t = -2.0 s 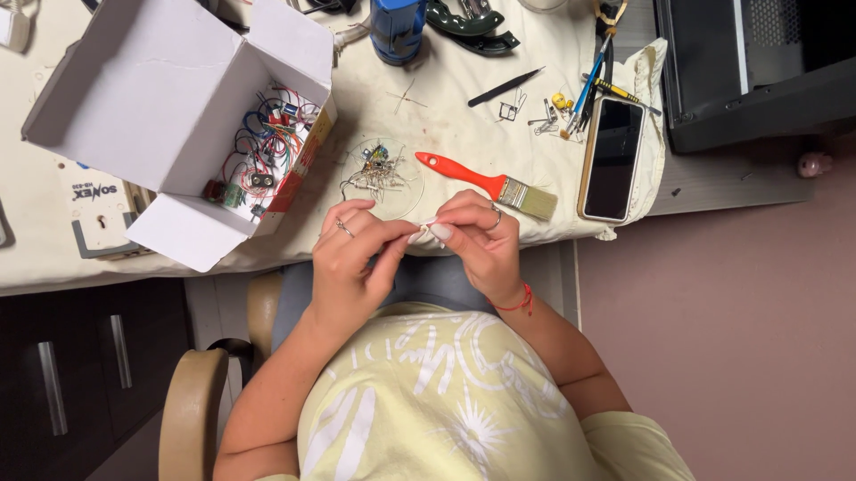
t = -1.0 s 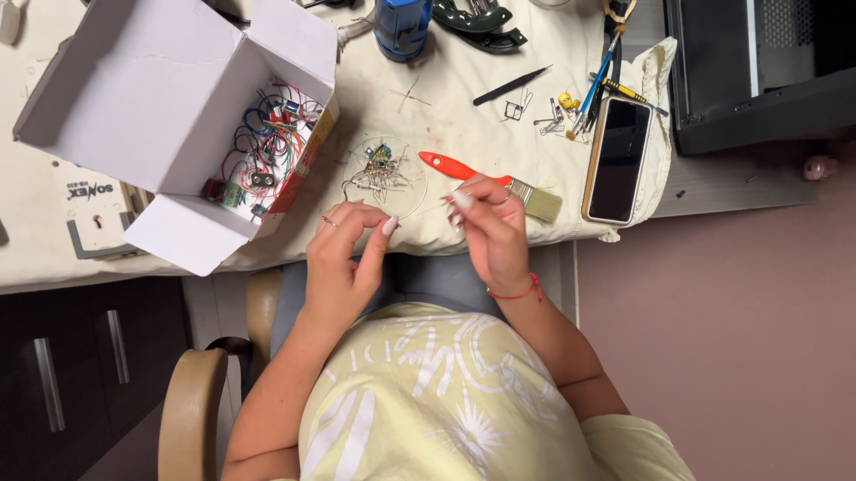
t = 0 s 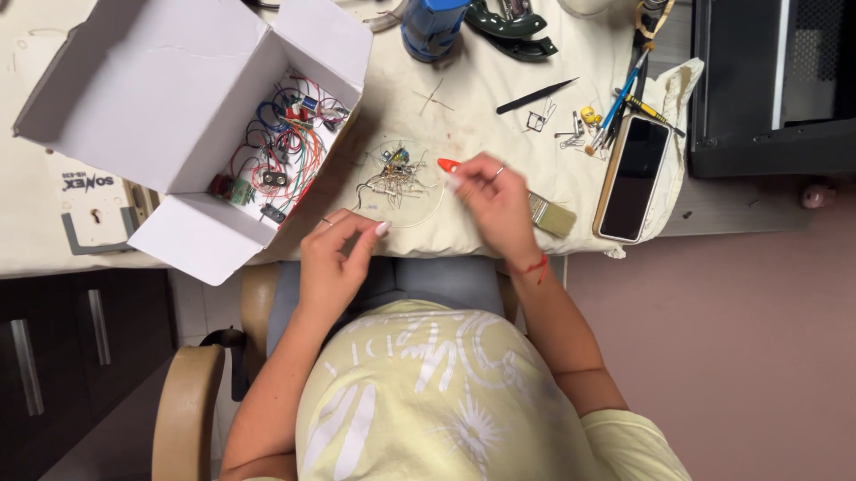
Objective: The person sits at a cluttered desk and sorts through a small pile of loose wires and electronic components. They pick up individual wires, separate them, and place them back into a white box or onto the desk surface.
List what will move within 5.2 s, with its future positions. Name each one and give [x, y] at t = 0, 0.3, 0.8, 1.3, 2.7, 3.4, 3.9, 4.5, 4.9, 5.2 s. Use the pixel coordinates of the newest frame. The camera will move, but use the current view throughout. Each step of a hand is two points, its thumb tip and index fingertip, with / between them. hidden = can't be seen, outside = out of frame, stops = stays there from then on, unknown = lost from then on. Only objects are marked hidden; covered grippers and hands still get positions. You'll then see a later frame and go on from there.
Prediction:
thin wire-lead resistor: [435, 182] [443, 98] [432, 94] stops
thin wire-lead resistor: hidden hidden hidden [409, 185] [405, 185] [397, 193] [400, 197] [406, 198] [409, 199] [419, 208]
left hand: [382, 225]/[381, 236] [369, 221]/[373, 233] [365, 222]/[368, 235] [367, 225]/[370, 239] [384, 194]/[386, 197] [381, 195]/[383, 199] [382, 194]/[393, 199] [390, 204]/[396, 208] [395, 209]/[402, 213] [409, 222]/[416, 215]
right hand: [450, 176]/[451, 174] [463, 95]/[456, 95] [415, 195]/[416, 184] [419, 185]/[423, 184] [419, 179]/[423, 166] [411, 198]/[412, 182] [417, 204]/[412, 185] [424, 194]/[423, 175] [425, 187]/[431, 174] [424, 185]/[431, 173]

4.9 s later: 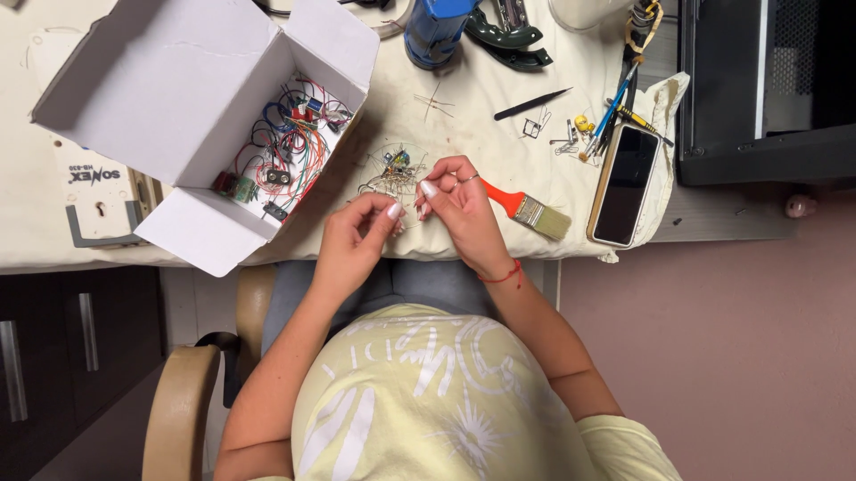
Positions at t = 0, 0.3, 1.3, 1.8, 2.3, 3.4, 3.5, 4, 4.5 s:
thin wire-lead resistor: [411, 199] [420, 208] [413, 193] [419, 219] [419, 228] [420, 227] [422, 228] [435, 236] [449, 266]
left hand: [397, 208]/[403, 213] [410, 221]/[417, 215] [395, 210]/[408, 207] [412, 226]/[417, 235] [413, 234]/[417, 249] [404, 221]/[415, 242] [407, 222]/[418, 241] [429, 247]/[442, 251] [433, 275]/[447, 287]
right hand: [427, 188]/[432, 175] [425, 185]/[432, 174] [429, 176]/[428, 169] [427, 208]/[422, 225] [428, 225]/[435, 230] [428, 233]/[434, 219] [426, 234]/[432, 221] [444, 225]/[446, 226] [461, 262]/[458, 262]

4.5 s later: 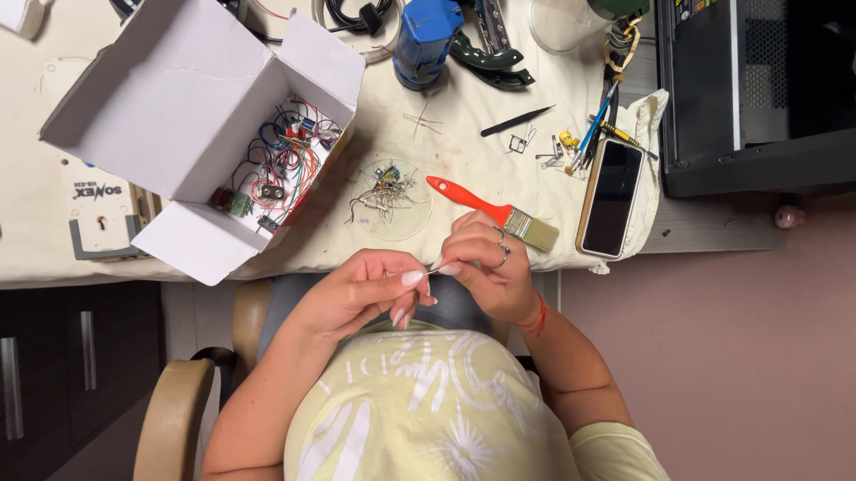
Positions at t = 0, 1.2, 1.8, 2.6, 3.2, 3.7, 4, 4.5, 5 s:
thin wire-lead resistor: [432, 271] [438, 259] [428, 249] [453, 143] [419, 133] stops
thin wire-lead resistor: hidden hidden hidden hidden hidden [396, 193] [401, 197] [423, 185] [424, 205]
left hand: [417, 280]/[431, 292] [430, 285]/[440, 298] [426, 257]/[439, 271] [357, 248]/[365, 272] [340, 237]/[349, 259] [342, 239]/[350, 260] [346, 239]/[353, 261] [383, 219]/[389, 221] [418, 203]/[416, 190]
right hand: [441, 265]/[439, 266] [453, 242]/[455, 244] [437, 245]/[439, 244] [471, 140]/[476, 136] [416, 203]/[412, 186] [404, 199]/[410, 194] [414, 197]/[418, 193] [439, 181]/[440, 183] [436, 210]/[433, 212]

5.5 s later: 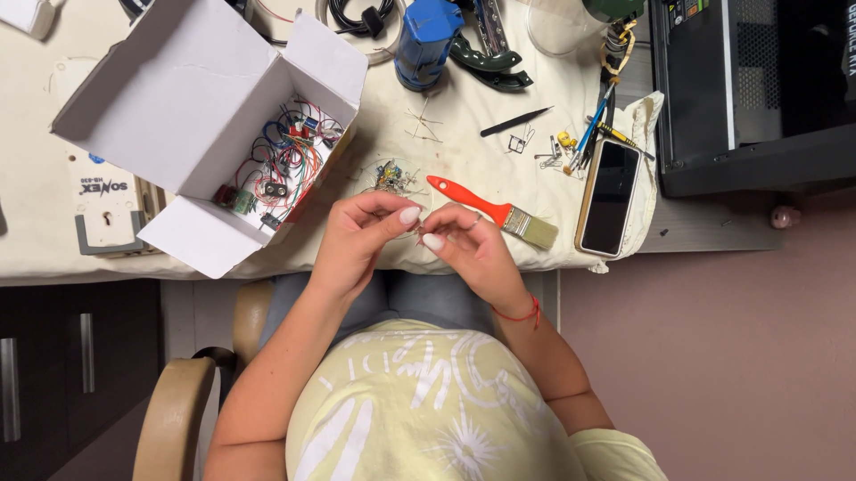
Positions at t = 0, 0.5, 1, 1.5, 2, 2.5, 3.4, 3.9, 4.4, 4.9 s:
thin wire-lead resistor: [420, 226] [417, 226] [418, 223] [418, 223] [428, 144] [425, 135] stops
thin wire-lead resistor: hidden hidden hidden hidden hidden hidden [405, 193] [399, 194] [405, 217] [406, 223]
left hand: [417, 212]/[417, 204] [419, 212]/[421, 204] [420, 214]/[424, 204] [417, 216]/[422, 208] [368, 219]/[374, 212] [352, 231]/[355, 225] [357, 234]/[361, 228] [372, 221]/[376, 214] [402, 213]/[401, 202] [399, 213]/[400, 203]
right hand: [425, 241]/[421, 229] [412, 238]/[416, 227] [415, 235]/[420, 229] [415, 235]/[420, 230] [437, 153]/[438, 148] [424, 187]/[420, 175] [413, 197]/[418, 190] [416, 202]/[413, 188] [408, 226]/[402, 215] [409, 234]/[406, 225]

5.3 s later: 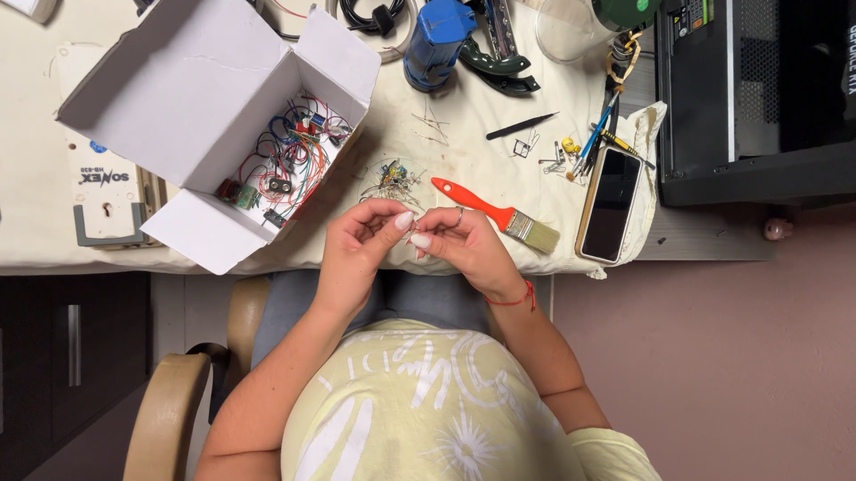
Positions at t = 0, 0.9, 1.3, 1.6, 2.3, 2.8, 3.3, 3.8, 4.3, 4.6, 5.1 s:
thin wire-lead resistor: [412, 228] [401, 226] [412, 202] [430, 129] [429, 129] [429, 129] [429, 129] hidden hidden hidden hidden
thin bent wire-lead component: hidden hidden hidden hidden [407, 181] [412, 178] [415, 184] [417, 235] [412, 233] [413, 235] [426, 264]
left hand: [408, 215]/[408, 207] [389, 203]/[385, 195] [394, 217]/[392, 198] [356, 237]/[358, 230] [350, 234]/[355, 230] [352, 236]/[357, 231] [363, 233]/[367, 227] [410, 232]/[409, 231] [406, 220]/[404, 227] [408, 217]/[410, 238] [418, 266]/[402, 268]
right hand: [415, 241]/[412, 238] [418, 236]/[414, 220] [426, 211]/[423, 204] [441, 138]/[442, 132] [416, 185]/[420, 176] [423, 184]/[427, 179] [428, 189]/[433, 185] [420, 239]/[427, 245] [417, 238]/[437, 263] [422, 249]/[438, 269] [439, 269]/[449, 286]

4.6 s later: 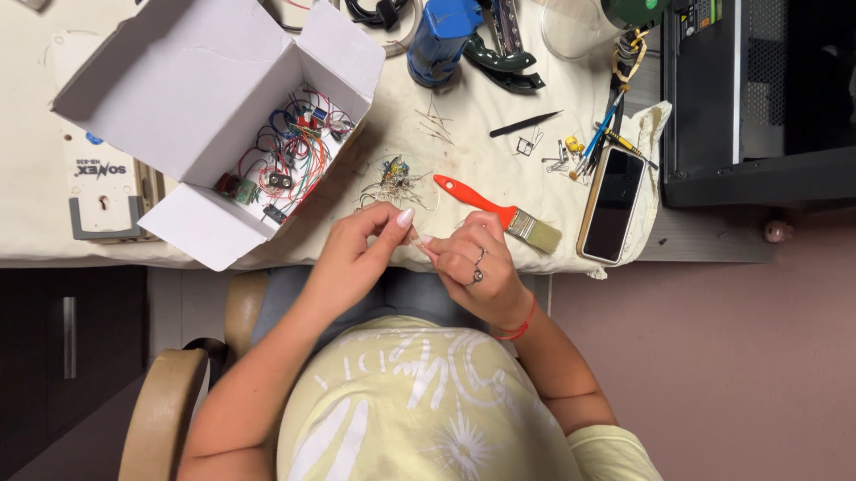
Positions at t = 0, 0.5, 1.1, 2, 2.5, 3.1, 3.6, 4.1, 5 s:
thin bent wire-lead component: [416, 234] [430, 263] [423, 235] [437, 239] [434, 253] [428, 249] [428, 241] [424, 236] [427, 244]
left hand: [411, 215]/[413, 236] [420, 266]/[405, 267] [407, 198]/[423, 218] [375, 184]/[386, 198] [427, 250]/[431, 242] [422, 239]/[428, 227] [419, 233]/[419, 229] [392, 222]/[391, 208] [410, 243]/[411, 242]
right hand: [425, 248]/[441, 269] [442, 269]/[452, 286] [438, 249]/[447, 271] [444, 250]/[466, 280] [438, 262]/[480, 269] [437, 256]/[463, 284] [432, 252]/[461, 279] [438, 252]/[469, 276] [438, 249]/[435, 232]

